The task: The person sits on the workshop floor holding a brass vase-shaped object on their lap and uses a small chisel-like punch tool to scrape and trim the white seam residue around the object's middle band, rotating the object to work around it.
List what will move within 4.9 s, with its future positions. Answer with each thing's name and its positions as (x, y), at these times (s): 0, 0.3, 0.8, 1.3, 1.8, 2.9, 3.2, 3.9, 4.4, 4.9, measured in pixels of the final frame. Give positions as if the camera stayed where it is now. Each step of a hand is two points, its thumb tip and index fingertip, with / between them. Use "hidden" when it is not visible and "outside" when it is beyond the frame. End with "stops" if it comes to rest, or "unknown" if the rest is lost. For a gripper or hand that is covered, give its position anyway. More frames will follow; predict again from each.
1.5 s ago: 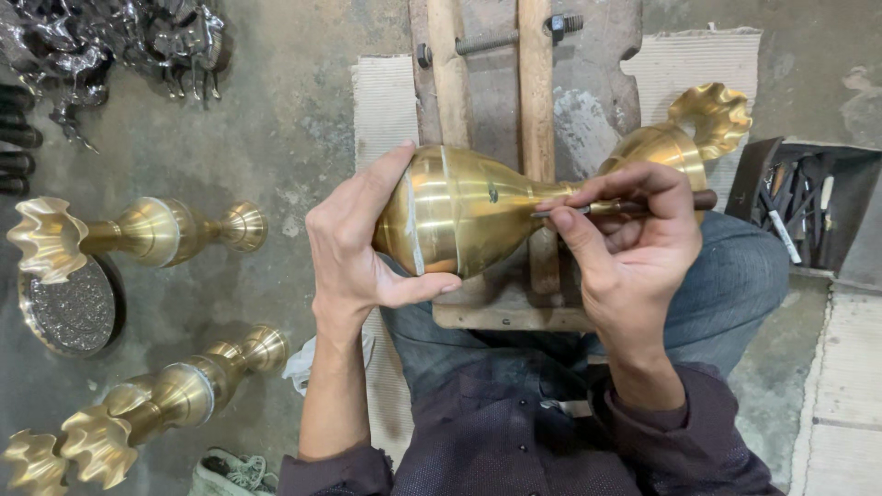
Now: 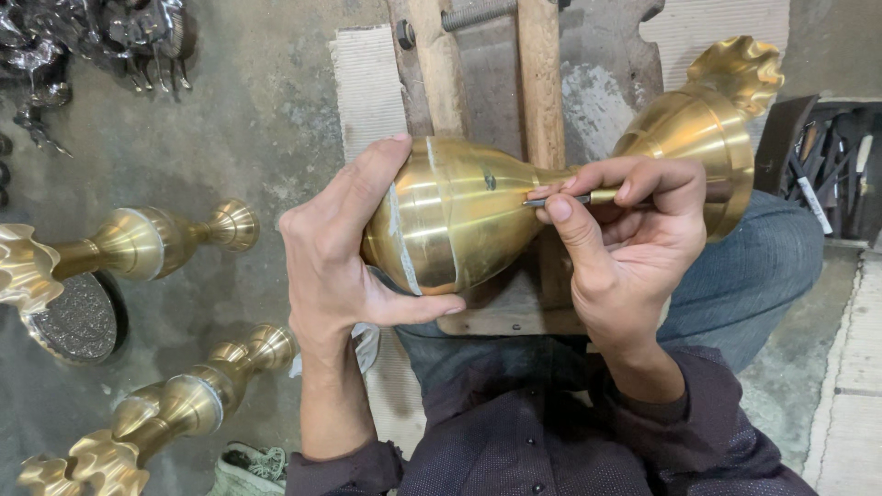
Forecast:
brass vase with white seam: (517, 197) (516, 194) (514, 183) (513, 178) (511, 171) (512, 152) (513, 147) (510, 143) (515, 154) (524, 180)
small chisel with brown handle: (613, 197) (612, 194) (609, 184) (612, 186) (610, 177) (611, 161) (610, 154) (611, 151) (618, 153) (617, 165)
left hand: (469, 285)/(403, 138) (465, 279)/(401, 138) (462, 274)/(395, 134) (460, 263)/(394, 124) (456, 254)/(394, 117) (450, 213)/(395, 93) (445, 205)/(398, 85) (439, 191)/(395, 87) (458, 241)/(399, 94) (469, 260)/(395, 133)
right hand: (557, 200)/(621, 200) (556, 195)/(623, 197) (554, 185)/(624, 179) (552, 188)/(624, 182) (553, 178)/(624, 169) (552, 161)/(622, 159) (551, 157)/(621, 154) (552, 150)/(624, 152) (557, 157)/(625, 164) (558, 168)/(617, 172)

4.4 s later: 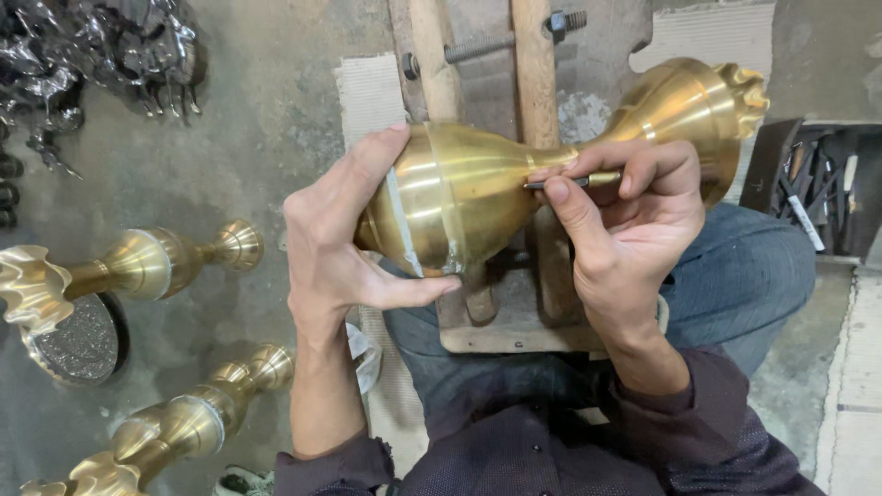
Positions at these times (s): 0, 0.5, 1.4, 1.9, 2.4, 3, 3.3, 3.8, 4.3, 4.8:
brass vase with white seam: (515, 178) (525, 203) (520, 200) (519, 197) (517, 190) (515, 181) (515, 173) (514, 166) (513, 157) (517, 152)
small chisel with brown handle: (613, 176) (613, 187) (611, 192) (611, 194) (611, 190) (609, 178) (609, 174) (607, 169) (606, 154) (608, 150)
left hand: (461, 261)/(405, 123) (472, 279)/(400, 158) (477, 277)/(396, 151) (476, 274)/(396, 150) (473, 260)/(392, 143) (460, 248)/(392, 129) (459, 220)/(396, 122) (450, 207)/(395, 113) (449, 182)/(392, 100) (471, 243)/(399, 72)
right hand: (555, 180)/(620, 187) (556, 191)/(613, 194) (554, 194)/(620, 195) (554, 194)/(618, 197) (554, 191)/(622, 187) (549, 180)/(620, 172) (550, 176)/(622, 168) (550, 165)/(620, 159) (548, 155)/(617, 148) (549, 151)/(617, 147)

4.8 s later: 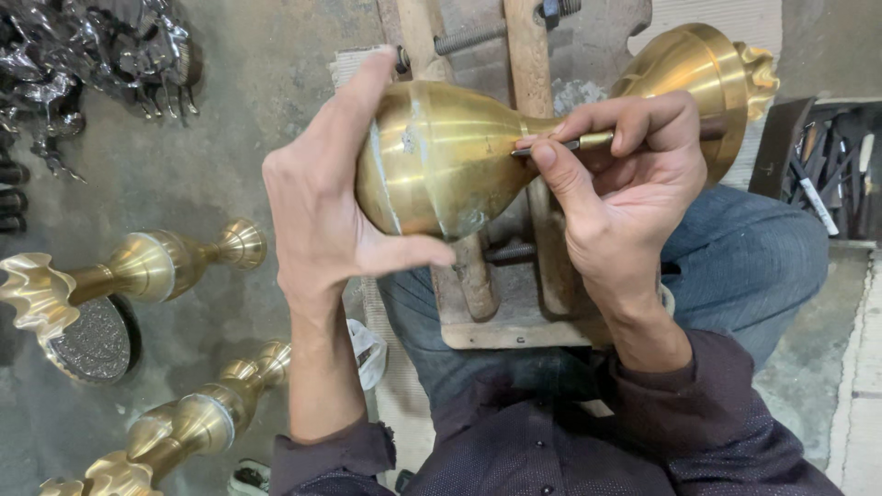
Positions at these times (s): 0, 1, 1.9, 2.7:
brass vase with white seam: (510, 145) (512, 196) (512, 190) (509, 174)
small chisel with brown handle: (605, 139) (609, 176) (607, 176) (603, 162)
left hand: (465, 240)/(385, 67) (487, 279)/(402, 166) (483, 269)/(395, 147) (473, 246)/(385, 128)
right hand: (545, 143)/(615, 136) (552, 180)/(612, 177) (550, 182)/(615, 179) (540, 166)/(607, 166)

